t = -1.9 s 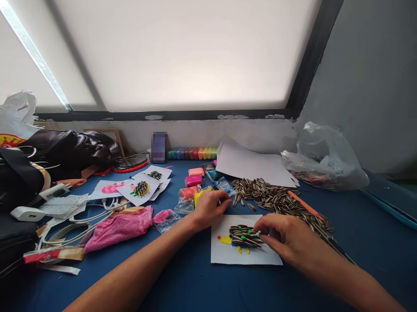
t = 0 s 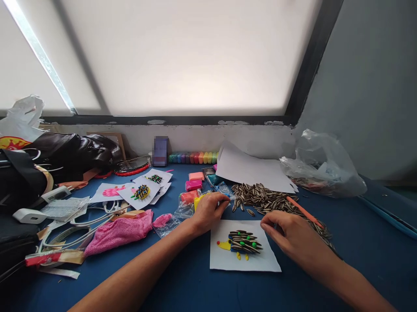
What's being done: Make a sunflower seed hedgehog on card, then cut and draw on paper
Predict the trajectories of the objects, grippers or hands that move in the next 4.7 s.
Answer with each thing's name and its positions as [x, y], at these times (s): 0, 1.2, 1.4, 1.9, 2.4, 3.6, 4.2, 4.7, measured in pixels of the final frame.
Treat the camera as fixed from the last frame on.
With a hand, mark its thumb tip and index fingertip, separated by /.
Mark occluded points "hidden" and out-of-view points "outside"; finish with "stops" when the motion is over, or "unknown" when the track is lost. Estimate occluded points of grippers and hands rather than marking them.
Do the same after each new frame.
bag of yellow clay: [198, 202] [198, 202] [198, 202] [198, 202] [198, 202] [213, 197] [209, 180] [210, 177]
small green clay ball: hidden hidden hidden hidden [272, 214] [250, 211] [223, 199] [217, 203]
left hand: [227, 201]/[231, 203] [247, 198]/[242, 197] [238, 178]/[228, 191] [272, 201]/[264, 226] [201, 187]/[198, 185] [212, 196]/[212, 190] [211, 177]/[206, 175] [214, 174]/[211, 173]
right hand: [262, 221]/[261, 233] [266, 215]/[269, 228] [266, 216]/[269, 229] [266, 217]/[260, 223] [273, 208]/[276, 231] [252, 211]/[246, 210] [218, 193]/[218, 188] [215, 193]/[215, 189]

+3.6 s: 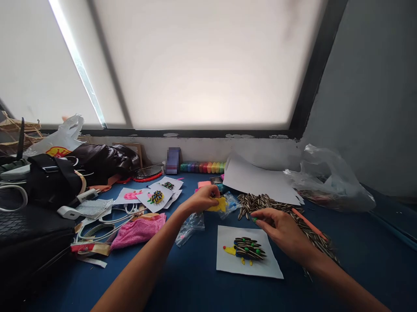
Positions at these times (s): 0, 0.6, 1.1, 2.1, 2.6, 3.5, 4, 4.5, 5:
bag of yellow clay: [219, 205] [215, 188] [217, 186] [216, 192] [218, 203] [213, 202] stops
small green clay ball: [253, 219] [228, 207] [223, 211] hidden hidden hidden hidden hidden hidden
left hand: [218, 204]/[218, 198] [218, 186]/[213, 184] [220, 184]/[218, 182] [214, 191]/[217, 189] [217, 195]/[219, 192] [228, 231]/[232, 230] [227, 230]/[232, 231] [222, 226]/[223, 227] [221, 229]/[224, 230]
right hand: [255, 219]/[249, 218] [224, 201]/[224, 196] [221, 201]/[221, 198] [257, 222]/[252, 225] [268, 235]/[267, 245] [268, 233]/[270, 243] [263, 234]/[268, 244] [266, 232]/[270, 244] [270, 233]/[267, 242]

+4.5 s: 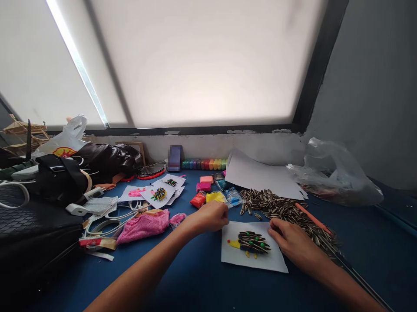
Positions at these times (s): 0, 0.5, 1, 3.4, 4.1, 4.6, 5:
white card with sunflower seed hedgehog: [251, 245] [255, 246] [256, 248] hidden [167, 180] stops
left hand: [225, 221]/[226, 222] [224, 224]/[226, 225] [224, 224]/[227, 226] [244, 228]/[247, 210] [248, 224]/[250, 220] [242, 220]/[242, 214] [240, 216]/[240, 210]

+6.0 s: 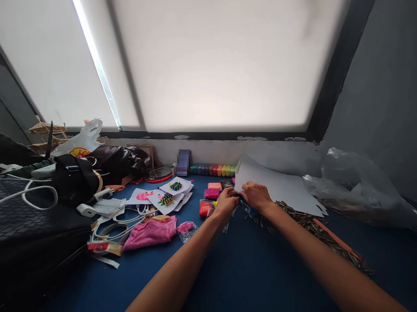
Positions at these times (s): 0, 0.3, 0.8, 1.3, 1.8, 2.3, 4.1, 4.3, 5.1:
large white sheet of paper: [276, 187] [275, 187] [273, 186] [269, 187] [268, 188] [251, 182] [250, 179] [241, 185] [273, 200]
left hand: [239, 200]/[235, 188] [239, 202]/[236, 188] [234, 189]/[234, 189] [239, 200]/[237, 190] [240, 200]/[236, 191] [239, 195]/[235, 183] unknown

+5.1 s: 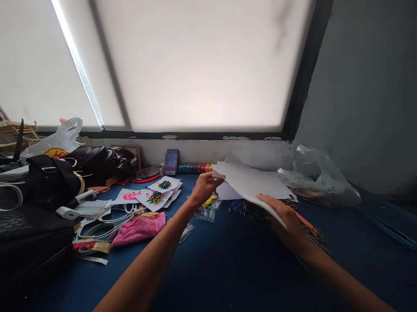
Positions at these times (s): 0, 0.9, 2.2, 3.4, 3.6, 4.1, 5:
large white sheet of paper: [251, 188] [252, 218] [233, 235] [238, 226] [237, 223] stops
left hand: [227, 180]/[228, 179] [220, 225]/[223, 223] [217, 227]/[217, 212] [211, 235]/[212, 234] [212, 226]/[208, 229] [211, 225]/[207, 227] [233, 253]/[238, 230]
right hand: [263, 207]/[255, 198] [270, 230]/[262, 225] [270, 241]/[251, 232] [265, 238]/[264, 250] [264, 229]/[269, 243] [249, 243]/[240, 229] [243, 246]/[235, 232]

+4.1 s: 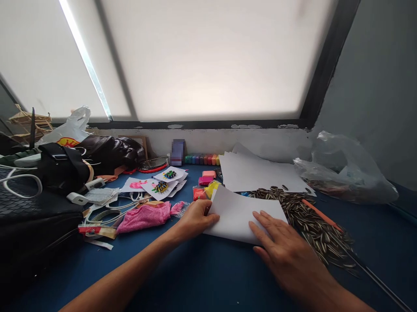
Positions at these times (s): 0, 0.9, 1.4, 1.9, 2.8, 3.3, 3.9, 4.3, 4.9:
large white sheet of paper: [244, 217] [244, 216] [244, 216] [245, 217] [236, 235] [232, 187] [241, 187] [247, 195] [250, 190]
left hand: [218, 217]/[214, 219] [242, 249]/[248, 224] [241, 246]/[249, 227] [228, 236]/[242, 227] [231, 214]/[228, 211] [222, 173]/[220, 172] [230, 170]/[226, 174] [234, 174]/[231, 179] [236, 171]/[231, 176]
right hand: [260, 239]/[250, 224] [253, 242]/[244, 226] [274, 244]/[247, 231] [283, 248]/[252, 232] [259, 264]/[247, 254] [255, 249]/[245, 230] [212, 255]/[206, 231] outside/[192, 273] outside/[175, 292]

